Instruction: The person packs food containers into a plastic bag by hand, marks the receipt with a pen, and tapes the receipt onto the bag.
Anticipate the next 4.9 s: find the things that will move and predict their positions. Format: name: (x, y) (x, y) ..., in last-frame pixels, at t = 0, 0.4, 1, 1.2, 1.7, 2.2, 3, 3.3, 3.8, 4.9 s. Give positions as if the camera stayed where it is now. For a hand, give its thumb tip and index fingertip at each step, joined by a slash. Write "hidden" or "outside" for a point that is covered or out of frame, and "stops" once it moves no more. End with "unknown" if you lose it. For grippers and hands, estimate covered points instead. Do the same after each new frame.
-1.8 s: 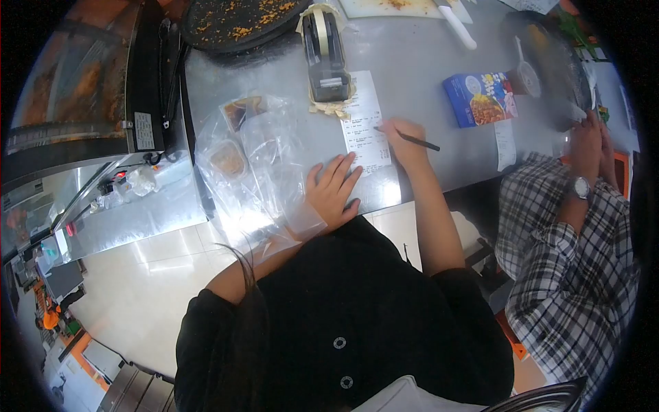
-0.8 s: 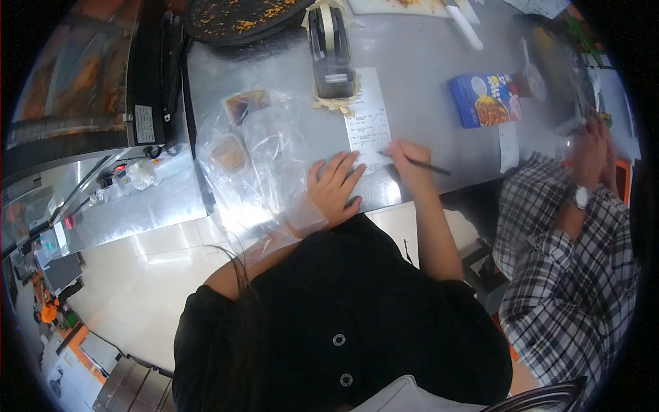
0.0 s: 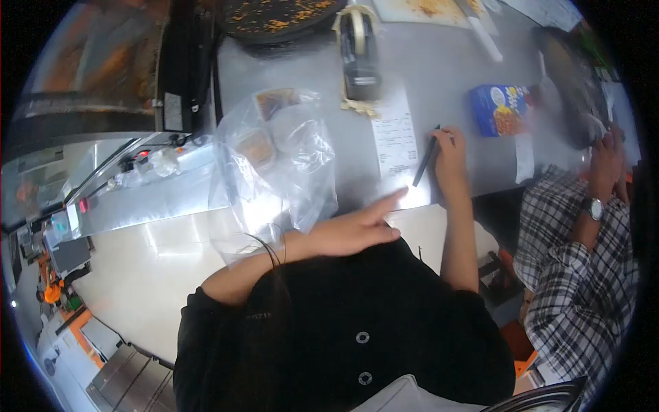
black pen: (426, 157) (401, 147) stops
clear plastic bag with food containers: (276, 165) (265, 163) (237, 164) (233, 163) (219, 149) (225, 143) (228, 148) (188, 151) (169, 167) (215, 176)
left hand: (382, 226)/(396, 181) (249, 192)/(247, 164) (206, 222)/(198, 198) (191, 205)/(190, 199) (148, 191)/(154, 193) (146, 183)/(154, 147) (138, 186)/(144, 146) (105, 174)/(102, 156) (120, 209)/(90, 196) (225, 169)/(216, 137)
right hand: (436, 148)/(432, 136) (282, 163)/(261, 154) (257, 180)/(253, 168) (233, 166)/(222, 147) (255, 149)/(245, 124) (244, 112)/(242, 95) (274, 142)/(255, 107) (248, 164)/(258, 136) (239, 103)/(210, 92) (192, 179)/(172, 148)

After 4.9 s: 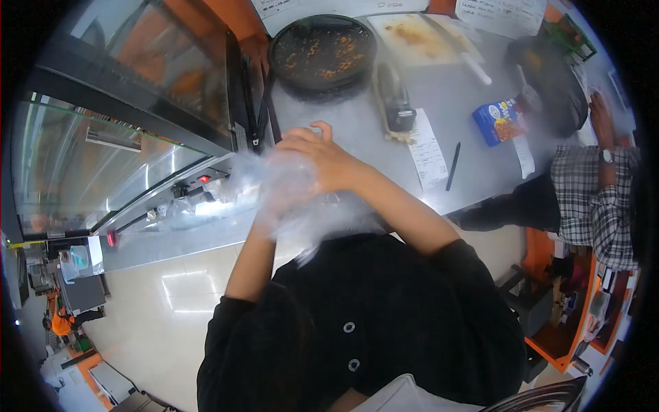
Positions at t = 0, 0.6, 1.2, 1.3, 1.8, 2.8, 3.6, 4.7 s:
clear plastic bag with food containers: (307, 198) (301, 178) (301, 186) (304, 187) (326, 130) (359, 188) (348, 185) (352, 175)
left hand: (318, 191)/(305, 158) (319, 163)/(314, 153) (295, 166)/(300, 157) (301, 154)/(298, 147) (297, 89)/(306, 96) (354, 181)/(353, 174) (353, 184)/(347, 174) (367, 157)/(359, 161)
right hand: (295, 195)/(276, 158) (305, 170)/(280, 143) (326, 184)/(300, 186) (329, 174)/(303, 177) (349, 172)/(377, 136) (388, 192)/(402, 160) (534, 47)/(533, 46) (513, 36)/(516, 38)

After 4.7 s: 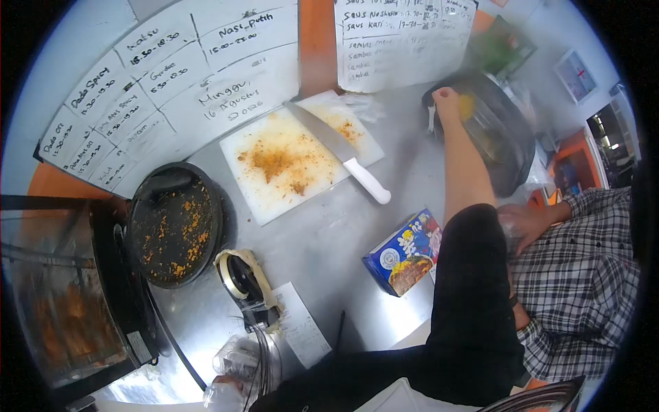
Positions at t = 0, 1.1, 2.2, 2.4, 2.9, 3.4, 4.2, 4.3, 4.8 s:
clear plastic bag with food containers: (237, 367) (231, 358) (240, 373) (248, 380) (244, 376) (252, 376) (252, 378) (253, 378) (259, 372)
thin white bag tie: (431, 117) (246, 389) (240, 381) (237, 383) (238, 382) (239, 381) (243, 382) (244, 381) (251, 371)
left hand: (246, 346)/(243, 343) (236, 382)/(236, 380) (230, 389)/(235, 382) (232, 399)/(234, 390) (227, 388)/(218, 377) (235, 386)/(233, 383) (239, 387)/(238, 384) stops
right hand: (434, 93)/(438, 93) (258, 390)/(252, 385) (244, 383)/(248, 374) (239, 385)/(243, 376) (241, 389)/(233, 388) (247, 382)/(245, 378) (249, 382)/(249, 379) (250, 380)/(250, 378) (256, 369)/(256, 368)

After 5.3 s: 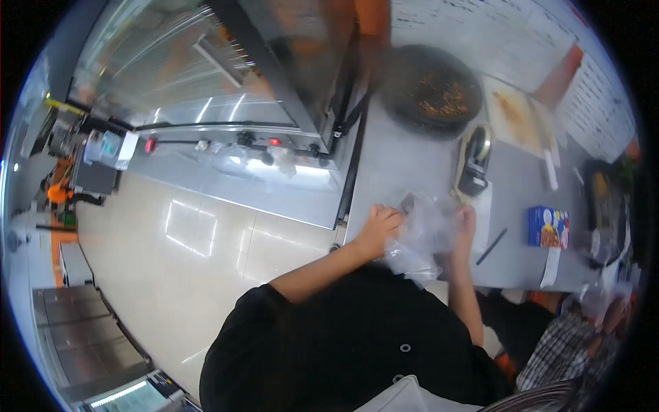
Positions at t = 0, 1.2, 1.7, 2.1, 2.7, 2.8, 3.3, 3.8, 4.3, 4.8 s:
long white printed receipt: (482, 218) (482, 218) (482, 218) (482, 218) (482, 218) (482, 218) (458, 181) (429, 147) (435, 118) (494, 177)
clear plastic bag with food containers: (424, 233) (383, 133) stops
strip of clear tape: hidden (478, 172) (476, 204) (480, 203) (475, 199) (474, 199) (450, 190) (419, 180) hidden hidden
left hand: (402, 236)/(407, 222) (467, 194)/(474, 196) (481, 189)/(477, 197) (477, 192)/(478, 193) (461, 211)/(474, 191) (462, 210)/(473, 189) (418, 197)/(415, 186) (435, 205)/(441, 201) (390, 139)/(364, 131) (429, 195)/(432, 183)
right hand: (457, 211)/(454, 211) (481, 170)/(480, 176) (470, 261)/(469, 265) (509, 241)/(508, 245) (501, 211)/(503, 212) (504, 214)/(506, 217) (494, 197)/(492, 196) (453, 122)/(452, 124) (460, 69)/(459, 70) (517, 126)/(510, 124)

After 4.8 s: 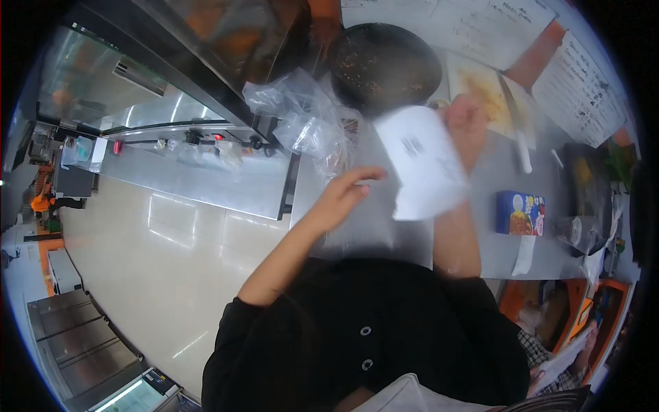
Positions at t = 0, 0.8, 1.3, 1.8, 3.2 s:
long white printed receipt: (423, 165) (368, 139) (338, 140) (336, 141) (390, 401)
clear plastic bag with food containers: (314, 126) (314, 126) (296, 132) (290, 136) (424, 411)
left hand: (357, 186)/(364, 172) (361, 166)/(360, 162) (326, 160)/(309, 160) (310, 154)/(291, 141) outside/(443, 408)
right hand: (449, 103)/(444, 102) (396, 116)/(400, 119) (349, 115)/(355, 115) (353, 115)/(356, 111) (404, 406)/(397, 392)

